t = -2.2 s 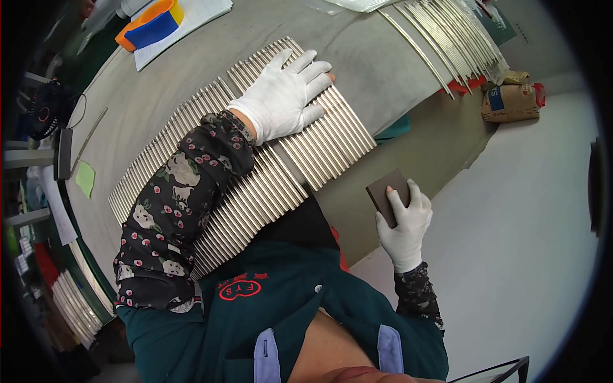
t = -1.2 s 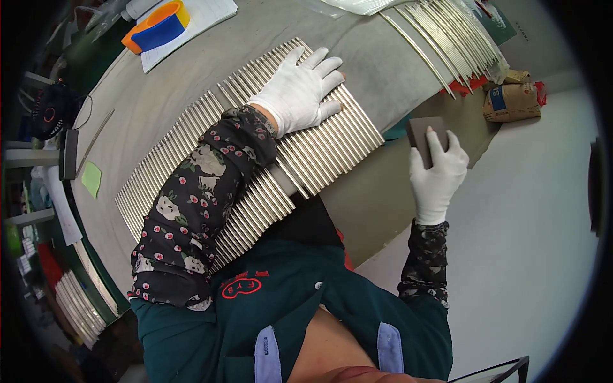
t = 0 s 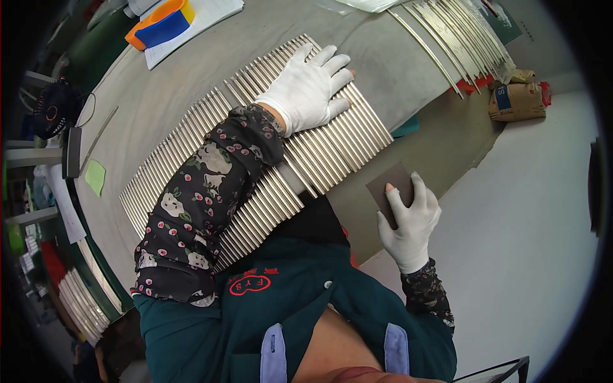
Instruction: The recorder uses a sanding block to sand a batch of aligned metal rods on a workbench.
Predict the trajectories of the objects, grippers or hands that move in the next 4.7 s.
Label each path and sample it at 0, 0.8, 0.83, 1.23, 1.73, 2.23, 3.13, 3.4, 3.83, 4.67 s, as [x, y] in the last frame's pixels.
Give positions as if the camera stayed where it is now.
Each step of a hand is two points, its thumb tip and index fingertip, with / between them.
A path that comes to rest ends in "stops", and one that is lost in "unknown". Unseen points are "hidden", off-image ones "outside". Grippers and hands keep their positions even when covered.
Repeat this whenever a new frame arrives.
dark brown sanding block: [392, 191] [394, 197] [394, 197] [388, 195] [341, 210] [360, 184] [423, 159] [417, 153] [406, 138] [380, 88]
large batch of aligned metal rods: [256, 159] [253, 158] [253, 159] [257, 157] [257, 154] [259, 152] [259, 153] [261, 154] [254, 155] [224, 186]
left hand: [346, 101]/[345, 69] [329, 110]/[337, 74] [329, 110]/[338, 73] [342, 103]/[347, 68] [347, 99]/[348, 66] [351, 94]/[352, 63] [340, 103]/[344, 69] stops
right hand: [382, 212]/[388, 184] [384, 214]/[393, 185] [383, 215]/[392, 185] [379, 214]/[388, 183] [341, 238]/[341, 210] [354, 214]/[351, 186] [411, 178]/[427, 151] [407, 174]/[422, 144] [395, 160]/[410, 128] [427, 115]/[432, 96]

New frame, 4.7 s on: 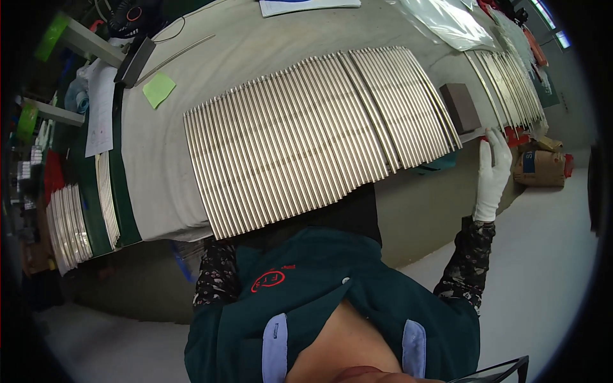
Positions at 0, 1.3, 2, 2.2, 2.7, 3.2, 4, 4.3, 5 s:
dark brown sanding block: [460, 107] [460, 107] [460, 107] [460, 107] [461, 107] [465, 115] [438, 143] [444, 160] [415, 150]
right hand: [482, 143]/[488, 131] [483, 180]/[489, 171] [474, 140]/[479, 132] [468, 121]/[481, 110] [453, 111]/[475, 99] [460, 130]/[482, 105] [425, 167]/[448, 134] [425, 184]/[450, 153] [403, 182]/[419, 147]

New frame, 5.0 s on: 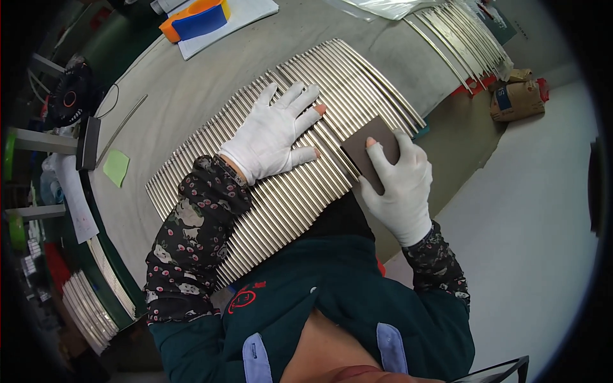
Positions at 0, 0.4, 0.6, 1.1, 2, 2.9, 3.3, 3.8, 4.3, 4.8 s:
dark brown sanding block: [371, 152] [388, 173] [413, 199] [353, 144] [380, 179] [392, 188] [394, 187] [396, 188] [369, 185] [391, 202]
left hand: [315, 155]/[319, 104] [317, 156]/[318, 104] [313, 157]/[316, 105] [310, 159]/[314, 107] [308, 172]/[308, 113] [291, 184]/[286, 128] [265, 198]/[268, 144] [307, 173]/[324, 119] [301, 185]/[315, 131] [300, 186]/[313, 130]
right hand: [371, 182]/[375, 144] [384, 197]/[388, 162] [403, 217]/[411, 184] [356, 177]/[358, 139] [373, 206]/[382, 169] [385, 216]/[393, 178] [388, 213]/[397, 177] [391, 215]/[400, 177] [366, 211]/[371, 173] [382, 227]/[389, 191]

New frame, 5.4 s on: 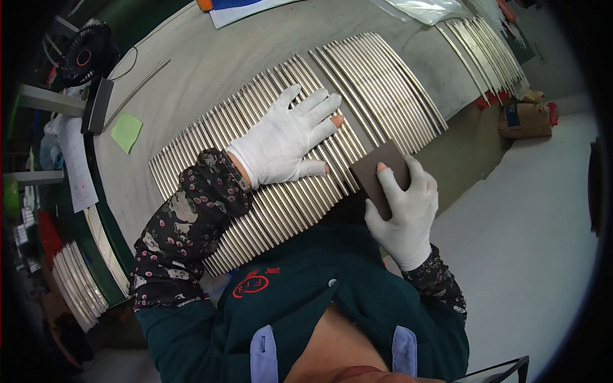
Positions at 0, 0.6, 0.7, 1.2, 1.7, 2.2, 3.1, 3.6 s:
dark brown sanding block: [380, 177] [449, 54] [437, 57] [439, 61] [439, 61] [441, 58] [297, 94] [293, 84]
left hand: [321, 171]/[337, 116] [353, 219]/[373, 170] [329, 233]/[347, 182] [225, 209]/[199, 168] [307, 212]/[309, 152] [326, 203]/[327, 150] [328, 223]/[330, 167] [329, 222]/[333, 162]
right hand: [372, 198]/[380, 164] [436, 69]/[453, 53] [429, 68]/[448, 53] [345, 156]/[327, 105] [364, 172]/[348, 126] [433, 66]/[446, 51] [311, 127]/[299, 90] [307, 115]/[294, 80]

